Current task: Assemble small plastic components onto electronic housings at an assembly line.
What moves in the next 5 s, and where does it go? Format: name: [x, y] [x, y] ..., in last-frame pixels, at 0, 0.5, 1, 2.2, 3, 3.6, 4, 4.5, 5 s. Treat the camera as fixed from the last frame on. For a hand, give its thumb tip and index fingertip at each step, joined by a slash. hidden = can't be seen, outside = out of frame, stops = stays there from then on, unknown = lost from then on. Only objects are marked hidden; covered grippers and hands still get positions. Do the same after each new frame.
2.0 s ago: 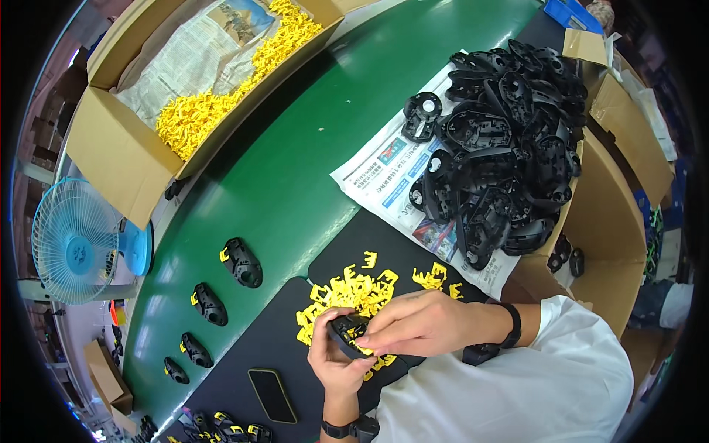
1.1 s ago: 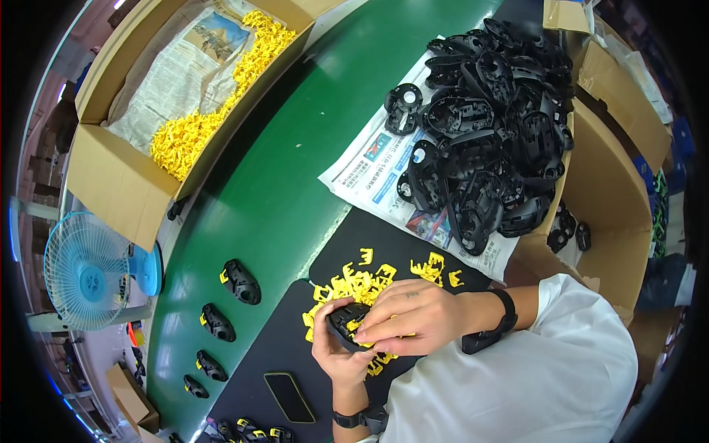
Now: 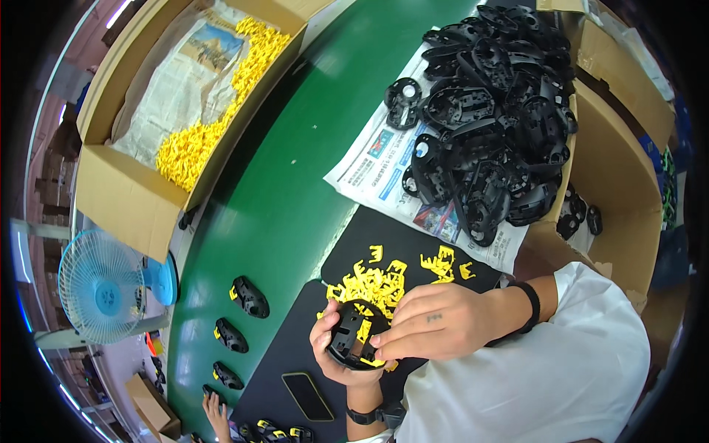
black plastic mouse housing: [358, 334] [267, 260] [262, 276] stops
black plastic mouse housing: hidden hidden [442, 220] [353, 324] [352, 324] [367, 289] [329, 228] [364, 219] [571, 299]
yellow plastic clip: [369, 354] [241, 258] [242, 280] stops
yellow plastic clip: hidden hidden hidden [357, 326] [350, 336] [352, 288] [308, 226] [336, 209] [530, 292]
left hand: [400, 348]/[320, 332] [246, 254]/[247, 235] [295, 306]/[288, 273] [377, 354]/[330, 307] [388, 333]/[325, 310] [344, 304]/[337, 268] [338, 345]/[343, 323] [339, 393]/[343, 386] [346, 384]/[349, 379]
right hand: [403, 352]/[383, 354] [478, 238]/[469, 213] [473, 255]/[466, 241] [381, 344]/[360, 342] [391, 337]/[359, 338] [396, 317]/[357, 298] [342, 235]/[316, 220] [365, 246]/[351, 209] [574, 375]/[533, 322]

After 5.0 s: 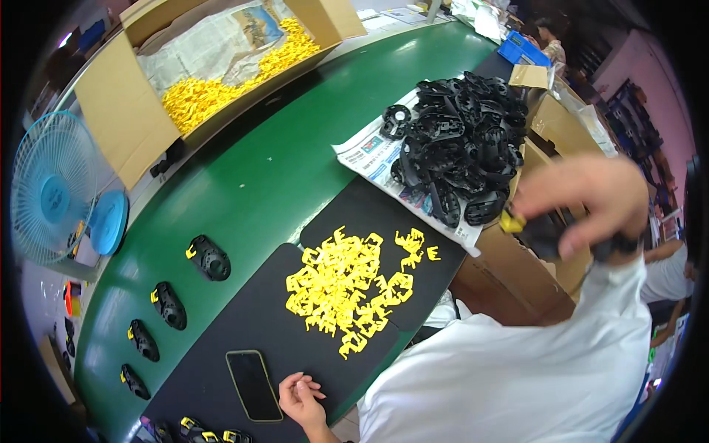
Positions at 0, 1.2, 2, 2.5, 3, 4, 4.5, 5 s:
black plastic mouse housing: [539, 233] [255, 176] stops
black plastic mouse housing: hidden [417, 179] [369, 368] [344, 362] [352, 331] [331, 301] [332, 315] [322, 312]
yellow plastic clip: [511, 221] [244, 165] stops
yellow plastic clip: hidden hidden hidden [386, 286] [374, 306] [364, 284] [340, 309] [333, 307]
left hand: [298, 380]/[300, 374] [332, 351]/[334, 344] [341, 372]/[366, 336] [318, 380]/[344, 319] [338, 326]/[336, 279] [335, 295]/[309, 253] [367, 302]/[310, 275] [361, 296]/[306, 267]
right hand: [568, 262]/[525, 216] [427, 165]/[413, 155] [343, 241]/[340, 240] [393, 277]/[388, 270] [377, 294]/[363, 284] [371, 271]/[357, 258] [366, 293]/[351, 286] [360, 284]/[340, 280]

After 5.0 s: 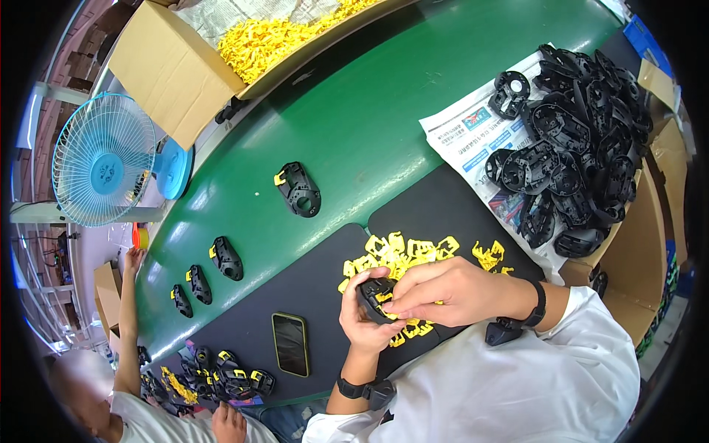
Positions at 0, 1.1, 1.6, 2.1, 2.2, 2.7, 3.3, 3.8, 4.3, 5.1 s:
black plastic mouse housing: [378, 300] [328, 200] [316, 199] stops
black plastic mouse housing: hidden [521, 176] [537, 240] [445, 319] [420, 326] [379, 333] [352, 333] [374, 312] [379, 311] [368, 308]
yellow plastic clip: [387, 306] [301, 190] [294, 193] stops
yellow plastic clip: hidden hidden hidden hidden hidden hidden [389, 275] [384, 314] [386, 315] [378, 314]
left hand: [411, 322]/[366, 270] [318, 181]/[319, 168] [365, 245]/[404, 212] [381, 340]/[403, 272] [399, 288]/[399, 272] [352, 349]/[357, 287] [315, 334]/[355, 280] [383, 345]/[372, 266] [396, 349]/[362, 270] [398, 341]/[346, 275]
right hand: [412, 318]/[392, 311] [523, 167]/[508, 142] [493, 225]/[501, 210] [435, 313]/[436, 295] [428, 316]/[418, 300] [437, 319]/[398, 308] [398, 281]/[390, 270] [413, 336]/[390, 329] [410, 332]/[391, 327] [412, 332]/[378, 327]

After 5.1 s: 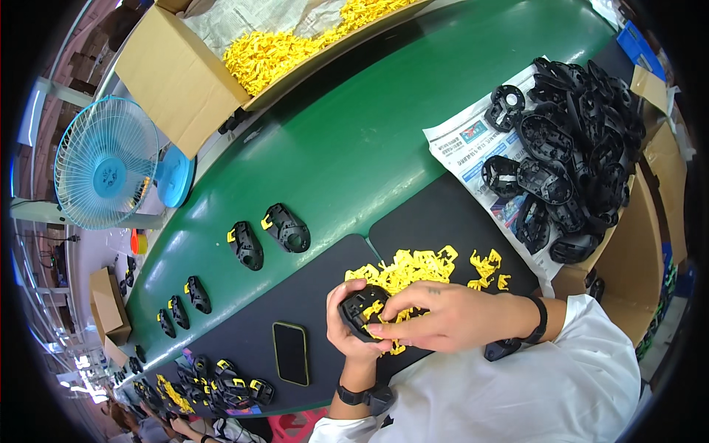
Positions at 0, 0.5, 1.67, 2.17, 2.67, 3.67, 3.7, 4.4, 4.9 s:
black plastic mouse housing: [366, 312] [400, 297] [317, 207] stops
black plastic mouse housing: [504, 177] [504, 177] [404, 268] [405, 297] [406, 291] [401, 294] [402, 294] [384, 258] [353, 176]
black plastic mouse housing: [532, 225] [532, 225] [532, 225] [532, 225] [532, 225] [532, 225] [532, 225] [532, 225] [524, 239]
yellow plastic clip: [374, 320] [384, 314] [302, 192] stops
yellow plastic clip: hidden hidden hidden [445, 257] [412, 294] [415, 299] [416, 299] [373, 269] [329, 164]
left hand: [396, 348]/[341, 283] [403, 342]/[360, 264] [386, 266]/[390, 231] [384, 308]/[380, 259] [422, 314]/[388, 264] [431, 320]/[380, 277] [431, 319]/[379, 276] [359, 290]/[338, 227] [328, 158]/[305, 147]
right hand: [409, 339]/[375, 334] [439, 340]/[404, 322] [448, 301]/[441, 273] [446, 268]/[449, 251] [426, 311]/[414, 296] [434, 310]/[413, 306] [435, 310]/[411, 306] [454, 300]/[433, 278] [526, 233]/[515, 213]

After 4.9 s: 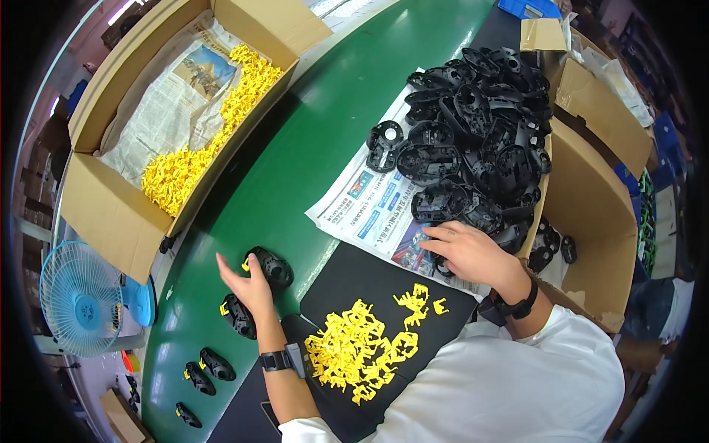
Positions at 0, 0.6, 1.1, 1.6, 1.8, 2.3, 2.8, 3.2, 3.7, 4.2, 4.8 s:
black plastic mouse housing: [270, 268] [237, 306] stops
black plastic mouse housing: [448, 261] [334, 352] [346, 368] [343, 352] [338, 351] [338, 351] [321, 355] [304, 304] [261, 259] stops
black plastic mouse housing: [441, 204] [441, 204] [441, 204] [441, 204] [441, 204] [441, 204] [441, 204] [441, 204] [438, 198] [392, 366] [406, 385]
yellow plastic clip: [246, 265] [222, 306] stops
yellow plastic clip: hidden hidden [354, 315] [339, 358] [334, 356] [335, 357] [319, 361] [286, 303] [242, 254] stops
left hand: [248, 257]/[227, 252] [300, 362]/[325, 310] [318, 377]/[338, 336] [368, 366]/[325, 336] [364, 364]/[318, 335] [366, 362]/[313, 338] [350, 358]/[293, 355] [279, 310]/[276, 272] [247, 239]/[234, 236] [386, 367]/[370, 322] [408, 379]/[410, 349]
right hand: [449, 254]/[428, 243] [363, 335]/[341, 327] [378, 318]/[362, 312] [359, 361]/[344, 352] [357, 362]/[338, 357] [366, 359]/[344, 358] [372, 367]/[330, 369] [376, 331]/[349, 287] [445, 219]/[436, 212] [380, 343]/[368, 339] [397, 302]/[386, 296]

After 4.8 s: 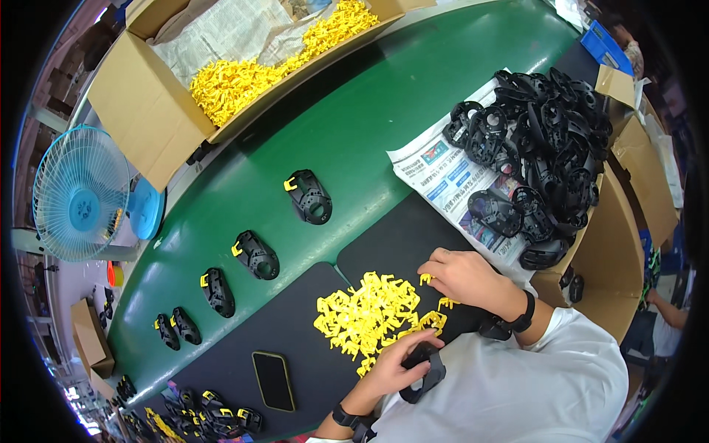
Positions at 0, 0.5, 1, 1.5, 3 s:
black plastic mouse housing: [422, 371] [393, 366] [379, 327] [379, 325] [358, 292]
yellow plastic clip: [425, 278] [415, 296] [388, 331] [389, 334] [348, 295]
left hand: [424, 366]/[436, 334] [392, 379]/[398, 345] [399, 355]/[356, 300] [396, 349]/[353, 304] [346, 319]/[312, 271]
right hand: [435, 282]/[427, 273] [427, 302]/[407, 293] [406, 343]/[393, 335] [411, 345]/[394, 338] [388, 316]/[361, 270]

